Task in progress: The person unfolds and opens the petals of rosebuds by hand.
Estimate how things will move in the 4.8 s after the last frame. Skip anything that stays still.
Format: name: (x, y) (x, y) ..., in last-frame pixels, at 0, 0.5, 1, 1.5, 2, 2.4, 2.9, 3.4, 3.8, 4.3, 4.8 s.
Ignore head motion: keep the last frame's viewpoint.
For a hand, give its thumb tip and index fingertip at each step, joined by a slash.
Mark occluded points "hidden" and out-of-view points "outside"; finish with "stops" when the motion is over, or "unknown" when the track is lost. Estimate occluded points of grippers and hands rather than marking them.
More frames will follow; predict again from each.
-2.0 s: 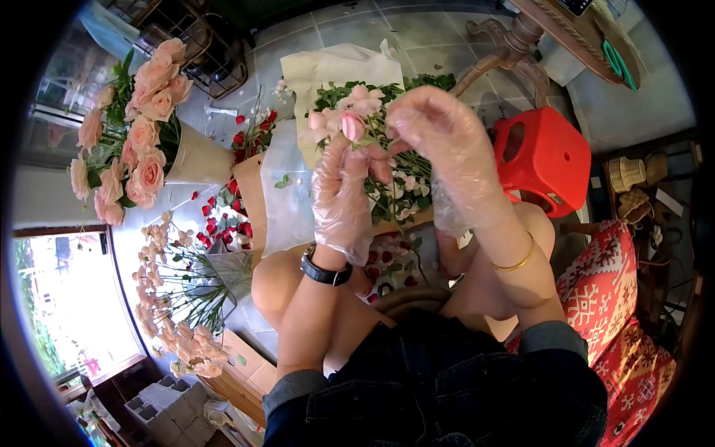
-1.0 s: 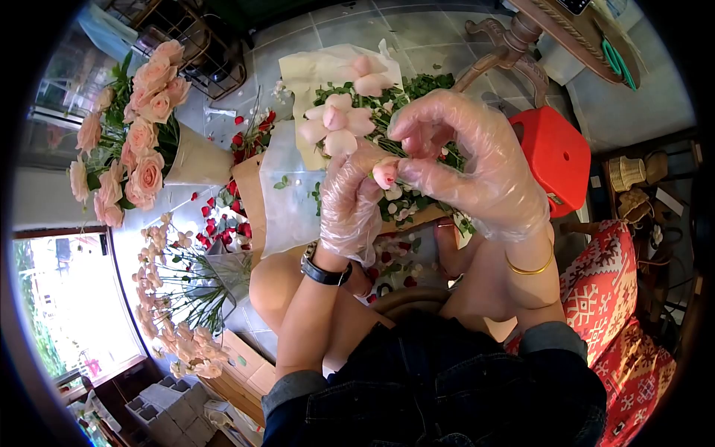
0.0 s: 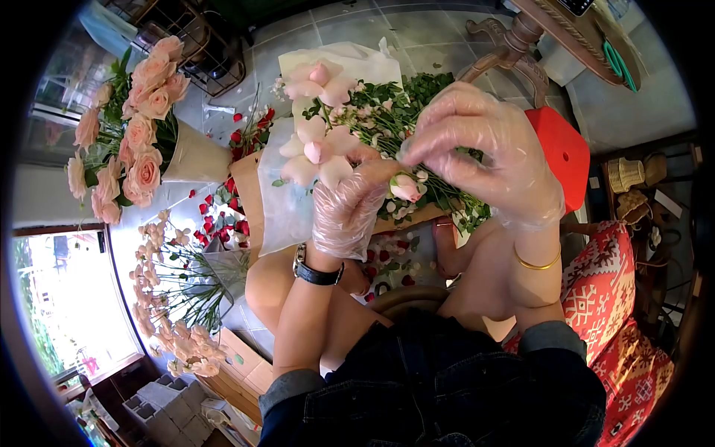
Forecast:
pink spray rose stem with three blooms: (344, 151) (376, 138) (384, 139) (385, 143) (355, 131) (384, 135) (396, 151) (405, 159) (407, 162) (364, 132) (307, 147)
left hand: (392, 180)/(404, 167) (388, 178)/(397, 162) (388, 184)/(401, 171) (391, 186)/(391, 180) (351, 197)/(368, 184) (382, 183)/(393, 174) (399, 206)/(414, 191) (404, 206)/(409, 198) (407, 206)/(411, 204) (382, 170)/(374, 176) (381, 172)/(374, 163)
right hand: (436, 152)/(424, 146) (416, 202)/(400, 155) (420, 167)/(411, 141) (412, 167)/(413, 163) (428, 168)/(414, 156) (399, 194)/(394, 165) (419, 195)/(407, 178) (423, 210)/(418, 197) (408, 186)/(417, 198) (425, 145)/(416, 124) (369, 193)/(375, 145)

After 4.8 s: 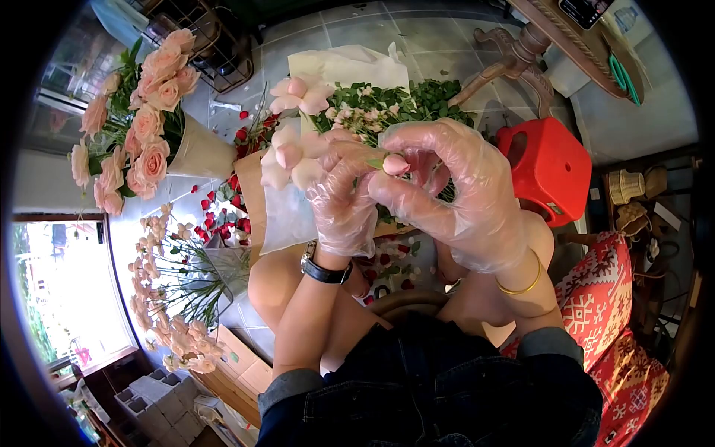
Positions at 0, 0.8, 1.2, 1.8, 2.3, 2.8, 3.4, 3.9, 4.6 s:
pink spray rose stem with three blooms: (324, 145) (323, 152) (331, 147) (328, 143) (330, 134) (335, 136) (328, 132) (328, 134) (332, 137)
left hand: (393, 174)/(388, 164) (384, 167)/(384, 157) (401, 182)/(390, 165) (383, 171)/(374, 161) (376, 168)/(365, 159) (387, 175)/(374, 165) (380, 162)/(380, 154) (382, 161)/(377, 158) (379, 176)/(370, 162)
right hand: (385, 193)/(394, 146) (406, 165)/(408, 143) (411, 159)/(409, 141) (404, 151)/(399, 172) (402, 161)/(411, 137) (391, 187)/(408, 163) (406, 153)/(408, 141) (393, 168)/(397, 157) (398, 184)/(421, 150)

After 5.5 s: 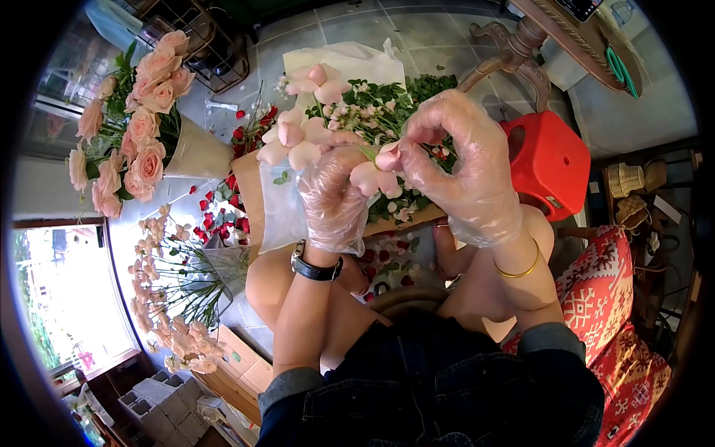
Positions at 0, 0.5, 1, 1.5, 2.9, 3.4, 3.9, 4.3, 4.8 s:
pink spray rose stem with three blooms: (328, 136) (344, 139) (349, 138) (349, 138) (374, 138) (375, 141) (378, 140) (369, 136) (372, 137)
left hand: (382, 181)/(368, 159) (381, 174)/(373, 167) (386, 174)/(376, 172) (375, 185)/(368, 189) (390, 183)/(388, 180) (396, 188)/(389, 190) (398, 187)/(390, 191) (384, 178)/(377, 198) (395, 181)/(379, 203)
right hand: (406, 152)/(416, 139) (407, 164)/(408, 159) (409, 167)/(412, 173) (417, 161)/(398, 159) (406, 183)/(407, 171) (417, 180)/(406, 147) (418, 194)/(420, 168) (405, 193)/(425, 173) (415, 173)/(422, 153)

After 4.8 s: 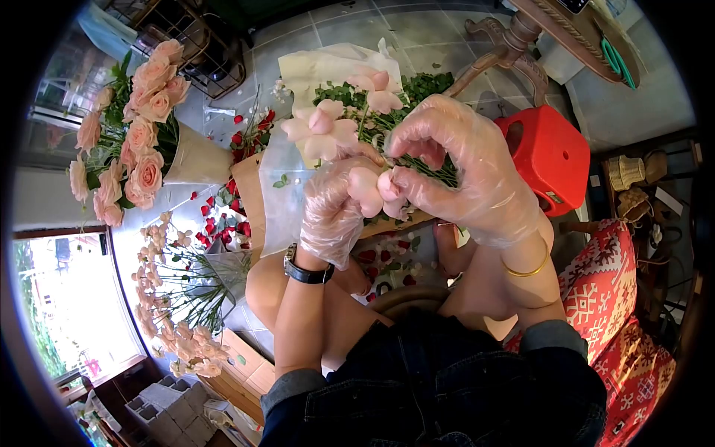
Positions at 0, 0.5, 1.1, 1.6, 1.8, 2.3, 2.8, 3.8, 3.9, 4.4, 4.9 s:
pink spray rose stem with three blooms: (360, 141) (364, 139) (363, 137) (367, 138) (374, 138) (379, 138) (388, 147) (403, 153) stops
left hand: (385, 184)/(371, 206) (396, 203)/(381, 200) (392, 198)/(380, 197) (396, 197)/(383, 199) (403, 203)/(389, 205) (389, 194)/(392, 195) (387, 210)/(367, 225) (410, 220)/(399, 232) (414, 223)/(403, 230) (411, 231)/(409, 223) (407, 226)/(411, 220)
right hand: (402, 176)/(409, 156) (410, 186)/(408, 175) (404, 181)/(405, 166) (409, 187)/(404, 177) (412, 190)/(412, 178) (394, 165)/(399, 177) (402, 188)/(403, 182) (423, 221)/(401, 190) (427, 230)/(400, 201) (427, 231)/(417, 211) (396, 192)/(408, 206)

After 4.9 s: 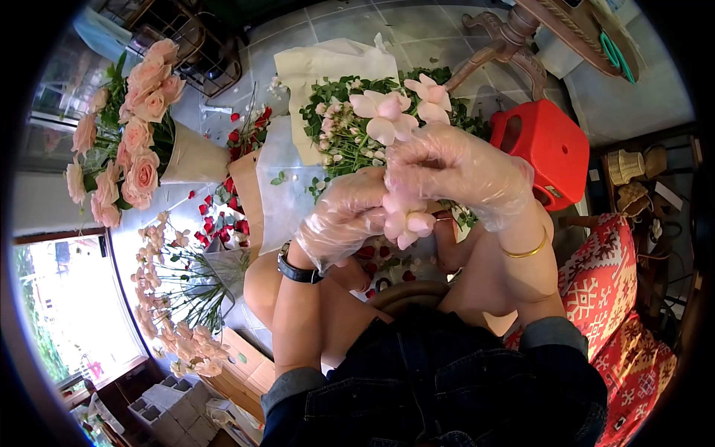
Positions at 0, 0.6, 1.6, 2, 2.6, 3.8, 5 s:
pink spray rose stem with three blooms: (400, 152) (380, 147) (312, 138) (272, 144) (223, 189) (258, 179) (267, 172)
left hand: (405, 223)/(409, 215) (375, 184)/(377, 207) (337, 189)/(342, 171) (288, 193)/(291, 172) (303, 178)/(285, 165) (323, 185)/(330, 170) (349, 179)/(342, 171)
right hand: (393, 187)/(406, 202) (390, 161)/(392, 178) (343, 165)/(344, 171) (360, 139)/(373, 157) (282, 213)/(280, 178) (357, 159)/(366, 142) (357, 179)/(357, 160)

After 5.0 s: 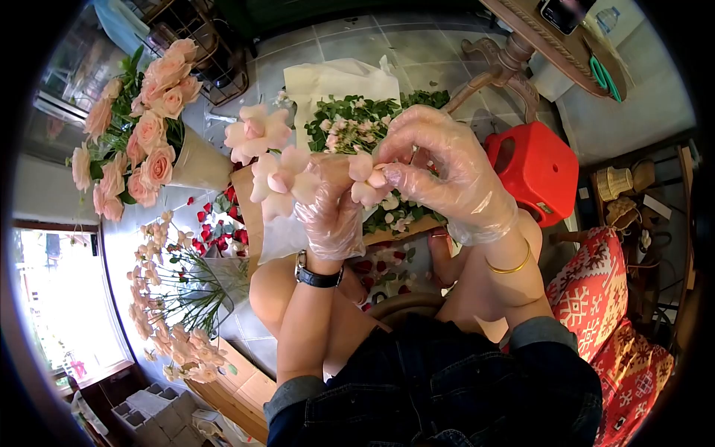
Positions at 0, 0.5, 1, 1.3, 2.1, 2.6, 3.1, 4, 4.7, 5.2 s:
pink spray rose stem with three blooms: (306, 165) (306, 162) (299, 154) (323, 140) (100, 340) (177, 271) hidden hidden hidden hidden
pink spray rose stem with closed buds: hidden hidden hidden hidden hidden hidden hidden (388, 156) (299, 102) (357, 110)
left hand: (378, 177)/(372, 171) (368, 183)/(354, 165) (321, 187)/(316, 171) (335, 199)/(311, 165) (329, 277)/(328, 268) (381, 246)/(381, 230) (364, 248)/(359, 251) (316, 161)/(307, 152) (315, 94)/(311, 69) (363, 130)/(379, 131)
right hand: (389, 176)/(389, 161) (390, 165)/(384, 171) (364, 205)/(353, 171) (346, 188)/(346, 158) (46, 327)/(64, 324) (209, 294)/(211, 287) (383, 127)/(384, 130) (399, 160)/(401, 157) (374, 128)/(379, 122) (407, 136)/(409, 96)

